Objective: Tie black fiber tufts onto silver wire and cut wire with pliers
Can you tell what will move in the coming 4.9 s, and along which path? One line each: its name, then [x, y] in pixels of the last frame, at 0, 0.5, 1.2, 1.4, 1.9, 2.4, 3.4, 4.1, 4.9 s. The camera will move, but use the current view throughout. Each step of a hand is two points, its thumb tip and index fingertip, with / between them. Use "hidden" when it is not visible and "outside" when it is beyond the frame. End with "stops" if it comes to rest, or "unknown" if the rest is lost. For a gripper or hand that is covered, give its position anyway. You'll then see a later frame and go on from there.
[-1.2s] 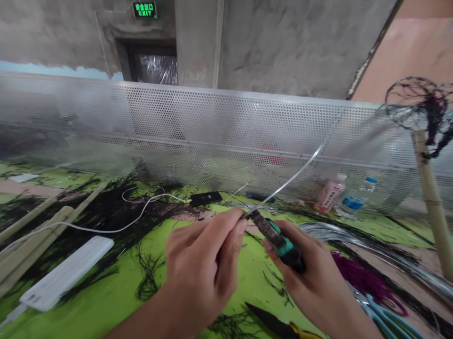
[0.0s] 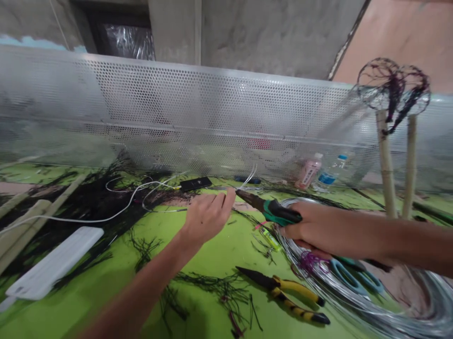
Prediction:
green and black pliers: [269, 209] [257, 218] [241, 199] [238, 202] [243, 206] [241, 203] [242, 202] [250, 194] [253, 206]
long silver wire piece: [248, 180] [239, 164] [264, 181] [264, 178] [262, 174] [259, 165] [264, 168] [270, 173] [262, 164]
left hand: [230, 198]/[232, 193] [219, 182]/[220, 188] [226, 193]/[229, 219] [226, 192]/[229, 216] [227, 187]/[230, 209] [223, 186]/[220, 208] [221, 181]/[230, 187] [221, 189]/[237, 184] [227, 190]/[230, 191]
right hand: [279, 230]/[300, 240] [250, 222]/[247, 219] [237, 204]/[227, 187] [233, 206]/[224, 194] [237, 211]/[233, 204] [229, 209]/[226, 205] [226, 206]/[228, 207] [232, 198]/[231, 206] [242, 216]/[239, 209]

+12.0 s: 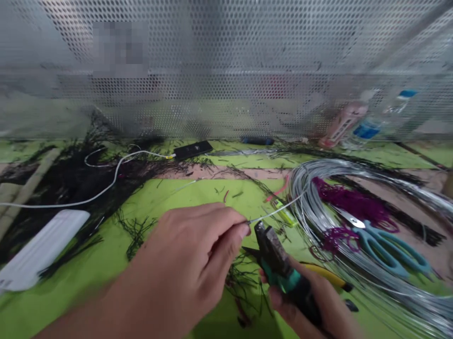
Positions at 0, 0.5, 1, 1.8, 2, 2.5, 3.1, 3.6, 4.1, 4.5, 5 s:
green and black pliers: [283, 273] [267, 254] [259, 219] [227, 167] [224, 171] [226, 173] [226, 191] [243, 201] [243, 198] [244, 207] [238, 219]
long silver wire piece: [282, 208] [277, 198] [263, 180] [255, 178] [254, 177] [257, 177] [254, 150] [234, 126] [256, 130] [259, 146] [255, 147]
left hand: [246, 228]/[237, 253] [237, 216]/[229, 245] [223, 201]/[221, 222] [194, 193]/[207, 223] [199, 193]/[208, 221] [202, 191]/[208, 223] [192, 176]/[189, 211] [181, 168]/[188, 199] [181, 175]/[186, 206] [177, 188]/[191, 203] [183, 195]/[195, 186]
right hand: [270, 298]/[265, 256] [249, 261]/[249, 256] [248, 228]/[241, 210] [213, 171]/[206, 139] [211, 174]/[205, 140] [216, 169]/[208, 144] [227, 196]/[216, 182] [233, 207]/[226, 191] [236, 207]/[230, 182] [244, 215]/[237, 186] [233, 223]/[228, 209]

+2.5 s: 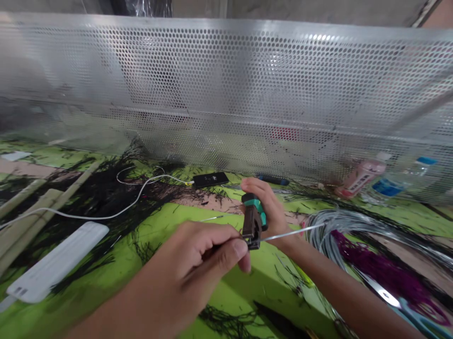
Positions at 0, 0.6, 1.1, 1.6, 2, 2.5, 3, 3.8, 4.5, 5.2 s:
green and black pliers: [253, 218] [251, 235] [270, 252] [271, 249] [271, 260] [263, 271] [268, 262] [269, 251] [267, 251] [266, 249]
long silver wire piece: [289, 234] [285, 206] [279, 195] [293, 194] [295, 209] [289, 206] [271, 198] [268, 193] [272, 197] [276, 200]
left hand: [244, 243]/[242, 274] [236, 228]/[228, 259] [232, 222]/[229, 247] [233, 229]/[230, 256] [230, 242]/[239, 257] [229, 246]/[241, 240] [233, 222]/[239, 219] [237, 221]/[228, 242] [236, 224]/[224, 249] [236, 224]/[228, 252]
right hand: [242, 210]/[241, 189] [250, 240]/[242, 223] [259, 256]/[252, 237] [263, 258]/[258, 229] [270, 267]/[266, 235] [258, 274]/[253, 257] [259, 276]/[264, 287] [263, 257]/[261, 249] [260, 260]/[255, 250] [265, 260]/[254, 239]

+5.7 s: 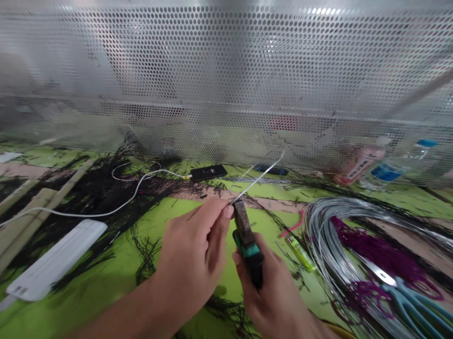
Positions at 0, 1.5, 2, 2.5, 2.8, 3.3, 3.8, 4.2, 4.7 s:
green and black pliers: [248, 246] [265, 228] [266, 228] [259, 237] [255, 236] [272, 266] [275, 275] [273, 278] [271, 277]
long silver wire piece: [260, 177] [266, 182] [264, 183] [263, 178] [257, 174] [276, 191] [284, 207] [288, 220] [291, 223]
left hand: [226, 210]/[225, 235] [228, 206]/[228, 221] [228, 206]/[227, 224] [231, 204]/[231, 220] [227, 205]/[232, 214] [229, 210]/[232, 225] [224, 218]/[229, 227] [218, 224]/[232, 227] [222, 224]/[219, 238]
right hand: [241, 260]/[238, 257] [272, 237]/[267, 218] [274, 238]/[266, 220] [250, 243]/[249, 234] [245, 248]/[246, 248] [301, 316]/[263, 311] [314, 323]/[274, 306] [320, 332]/[282, 311] [311, 324]/[275, 306]

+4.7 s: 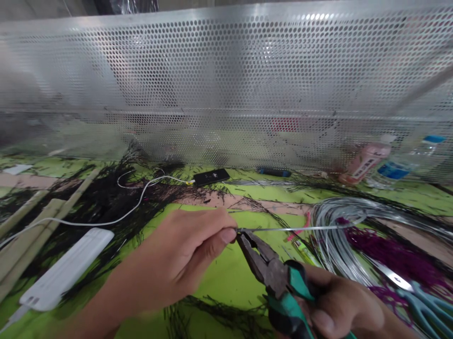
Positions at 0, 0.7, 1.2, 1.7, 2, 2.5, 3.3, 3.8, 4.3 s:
green and black pliers: [280, 283] [281, 284] [281, 291] [279, 287] [275, 282] [257, 270] [247, 192] [235, 194] [226, 195]
long silver wire piece: [297, 229] [302, 233] [319, 250] [338, 235] [337, 222] [309, 190] [292, 182] [299, 199] [296, 201]
left hand: [227, 232]/[226, 245] [228, 231]/[222, 247] [234, 238]/[228, 249] [230, 234]/[234, 256] [233, 228]/[221, 260] [220, 216]/[215, 247] [223, 215]/[231, 233] [219, 217]/[220, 266] [221, 217]/[209, 262]
right hand: [323, 333]/[285, 314] [326, 338]/[287, 317] outside/[285, 327] outside/[275, 323] outside/[271, 328] [247, 293]/[247, 293] [238, 198]/[233, 175] [221, 189]/[215, 165] [210, 188]/[204, 165]

